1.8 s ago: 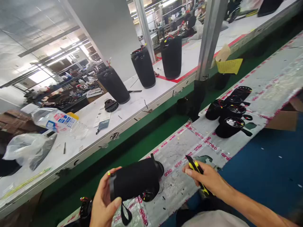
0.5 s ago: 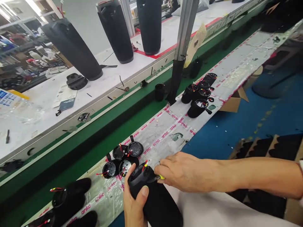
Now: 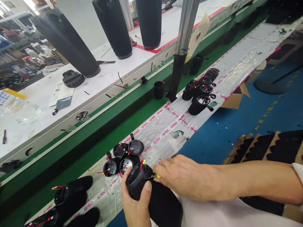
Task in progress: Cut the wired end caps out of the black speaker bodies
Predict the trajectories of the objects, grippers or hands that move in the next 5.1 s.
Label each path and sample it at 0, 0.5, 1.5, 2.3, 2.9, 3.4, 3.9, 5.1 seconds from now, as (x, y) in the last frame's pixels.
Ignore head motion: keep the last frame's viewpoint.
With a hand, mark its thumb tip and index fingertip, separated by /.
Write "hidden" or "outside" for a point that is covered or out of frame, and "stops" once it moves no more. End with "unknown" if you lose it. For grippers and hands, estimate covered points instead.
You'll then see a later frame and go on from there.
yellow and black utility knife: (161, 177) (160, 178) (165, 184) (174, 163) (165, 166) (168, 174) (175, 168) (174, 166)
black cylindrical speaker body: (154, 197) (155, 196) (152, 206) (162, 207) (163, 205) (164, 204) (166, 206) hidden
left hand: (145, 178)/(130, 168) (149, 176)/(131, 171) (134, 189)/(127, 172) (151, 187)/(138, 171) (147, 187)/(141, 167) (153, 186)/(141, 165) (158, 185)/(143, 166) unknown
right hand: (158, 179)/(163, 176) (168, 177)/(167, 184) (164, 188)/(168, 184) (168, 170)/(167, 174) (162, 174)/(165, 167) (162, 178)/(166, 169) (165, 175)/(168, 169) (164, 177)/(168, 168)

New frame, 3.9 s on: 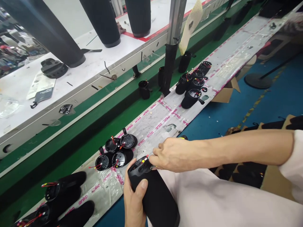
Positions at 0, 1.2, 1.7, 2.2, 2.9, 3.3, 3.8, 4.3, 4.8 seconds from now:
yellow and black utility knife: (163, 159) (163, 157) (156, 155) (155, 159) (155, 167) (163, 157) (171, 153) (159, 163) (164, 160)
right hand: (154, 166)/(157, 160) (153, 168)/(157, 160) (149, 164)/(149, 158) (149, 168)/(145, 155) (155, 165)/(153, 164) (161, 160)/(157, 164) (168, 158)/(165, 164) (154, 169)/(158, 161) (155, 167)/(157, 165)

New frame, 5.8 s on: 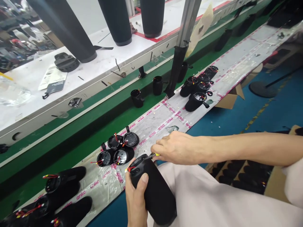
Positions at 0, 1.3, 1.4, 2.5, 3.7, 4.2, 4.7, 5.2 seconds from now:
yellow and black utility knife: (159, 154) (163, 162) (161, 179) (155, 171) (135, 109) (132, 104) (163, 124) (168, 156)
black cylindrical speaker body: (153, 190) (152, 189) (150, 191) (146, 184) (136, 151) stops
black cylindrical speaker body: (137, 98) (137, 98) (137, 98) (137, 98) (137, 98) (121, 94) (164, 139) (161, 190)
left hand: (144, 170)/(133, 159) (126, 174)/(134, 162) (125, 178)/(136, 166) (136, 178)/(123, 169) (142, 155)/(130, 150) unknown
right hand: (154, 161)/(159, 154) (158, 168)/(157, 164) (160, 185)/(163, 180) (152, 175)/(157, 173) (130, 114)/(131, 111) (127, 107)/(127, 103) (163, 138)/(152, 131) (171, 162)/(168, 155)

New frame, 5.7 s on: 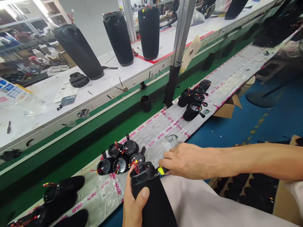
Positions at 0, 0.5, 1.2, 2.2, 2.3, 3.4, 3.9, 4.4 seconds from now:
yellow and black utility knife: (166, 170) (164, 171) (163, 174) (161, 173) (161, 172) (159, 175) (159, 174) (161, 173)
left hand: (145, 182)/(135, 164) (145, 181)/(136, 166) (149, 181)/(142, 165) (150, 178)/(137, 167) (152, 178)/(136, 167) (148, 181)/(138, 165) (151, 179)/(137, 166) (152, 177)/(138, 165)
right hand: (165, 170)/(168, 166) (166, 171)/(164, 168) (162, 178)/(165, 171) (163, 168)/(163, 169) (161, 171)/(163, 169) (155, 179)/(161, 171) stops

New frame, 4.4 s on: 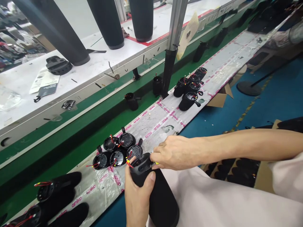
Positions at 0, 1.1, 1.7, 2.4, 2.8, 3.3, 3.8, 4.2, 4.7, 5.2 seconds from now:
yellow and black utility knife: (159, 163) (167, 156) (171, 155) (157, 155) (156, 165) (163, 156) (166, 155) (166, 153) (158, 155) (153, 160)
black cylindrical speaker body: (155, 191) (156, 193) (156, 191) (152, 192) (153, 191) (153, 193) (153, 191) (154, 191) (151, 189) (148, 188)
left hand: (151, 168)/(135, 157) (152, 167)/(137, 161) (153, 166)/(138, 160) (142, 172)/(132, 156) (145, 171)/(131, 158) (146, 171)/(132, 160) (146, 169)/(131, 160) (148, 169)/(133, 158) (139, 167)/(133, 155) (133, 170)/(128, 157)
right hand: (153, 168)/(159, 160) (157, 164)/(159, 161) (163, 161)/(161, 161) (152, 162)/(154, 157) (151, 168)/(156, 161) (152, 166)/(157, 160) (154, 166)/(158, 160) (152, 165)/(156, 158) (151, 161)/(151, 156) (150, 167)/(153, 166)

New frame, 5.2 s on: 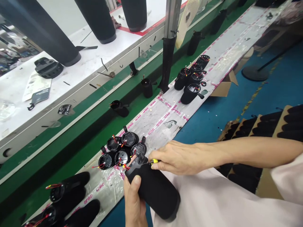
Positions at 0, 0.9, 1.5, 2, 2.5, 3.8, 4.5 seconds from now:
yellow and black utility knife: (157, 161) (156, 166) (168, 161) (168, 165) (170, 157) (159, 166) (156, 169)
black cylindrical speaker body: (153, 188) (151, 188) (159, 183) (162, 186) (161, 181) hidden (149, 184)
left hand: (137, 172)/(132, 157) (142, 171)/(130, 167) (146, 183)/(135, 161) (127, 172)/(137, 159) (148, 176)/(143, 159) unknown
right hand: (154, 169)/(157, 166) (153, 172)/(158, 168) (150, 162)/(152, 154) (152, 163)/(152, 158) (154, 153)/(157, 151) (157, 169)/(161, 168) (153, 172)/(158, 171)

